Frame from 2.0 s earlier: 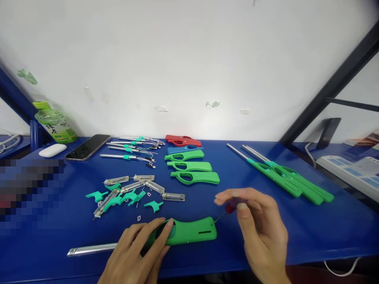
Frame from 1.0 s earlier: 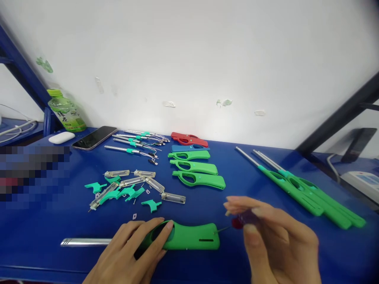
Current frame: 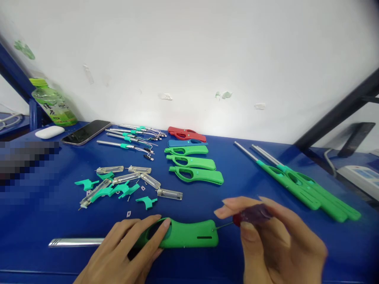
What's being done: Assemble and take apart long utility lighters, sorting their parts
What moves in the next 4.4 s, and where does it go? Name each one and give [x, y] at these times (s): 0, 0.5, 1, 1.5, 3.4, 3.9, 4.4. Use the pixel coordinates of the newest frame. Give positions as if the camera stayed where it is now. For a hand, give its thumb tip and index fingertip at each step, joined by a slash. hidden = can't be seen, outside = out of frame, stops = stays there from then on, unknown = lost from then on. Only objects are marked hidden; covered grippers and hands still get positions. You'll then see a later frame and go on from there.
small purple-handled screwdriver: [250, 215] [249, 218] [234, 230] [172, 182] hidden hidden outside
green lighter cover shell: [182, 234] [183, 234] [182, 236] [176, 239] [190, 256] [196, 247] [196, 246]
metal nozzle tube with teal collar: [83, 242] [83, 242] [82, 243] [81, 244] [52, 268] [71, 261] [78, 253]
left hand: [146, 246]/[169, 222] [146, 244]/[170, 222] [148, 245]/[169, 224] [150, 245]/[168, 224] [140, 268]/[163, 233] [149, 247]/[159, 245] [151, 246]/[164, 240]
right hand: [244, 217]/[258, 208] [229, 221]/[227, 207] [216, 222]/[217, 232] [158, 188]/[161, 191] unknown

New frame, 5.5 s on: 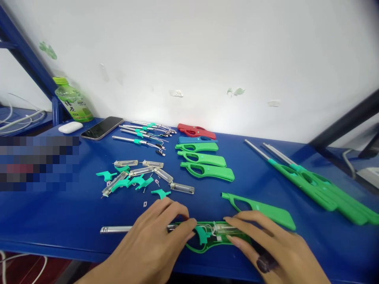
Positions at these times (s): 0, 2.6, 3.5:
green lighter base shell: [222, 239] hidden [212, 237]
metal nozzle tube with teal collar: [123, 230] [153, 231] [149, 236]
clear fuel tank: [228, 230] hidden [184, 203]
teal plastic trigger: [203, 234] [135, 201] [135, 201]
left hand: [181, 224]/[197, 224] [139, 229]/[152, 240] [158, 237]/[173, 230]

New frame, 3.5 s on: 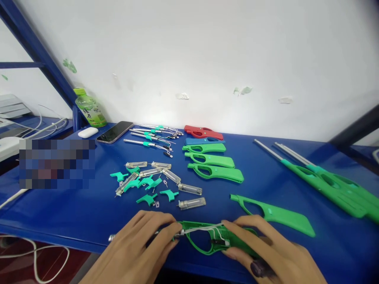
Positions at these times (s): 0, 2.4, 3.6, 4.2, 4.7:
small purple-handled screwdriver: hidden [271, 215] hidden [249, 196] [281, 195]
green lighter cover shell: [276, 215] [276, 215] hidden [222, 188] [225, 188]
green lighter base shell: [220, 238] [237, 194] [225, 189] hidden hidden
metal nozzle tube with teal collar: [159, 234] [135, 150] [130, 147] stops
left hand: [167, 236]/[182, 229] [147, 153]/[147, 149] [170, 203]/[190, 199] [167, 202]/[190, 200] [165, 202]/[186, 198]

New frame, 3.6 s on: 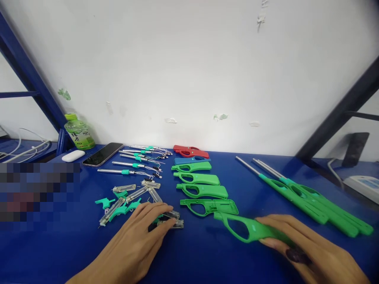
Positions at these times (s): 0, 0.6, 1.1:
small purple-handled screwdriver: hidden [234, 213] [260, 209]

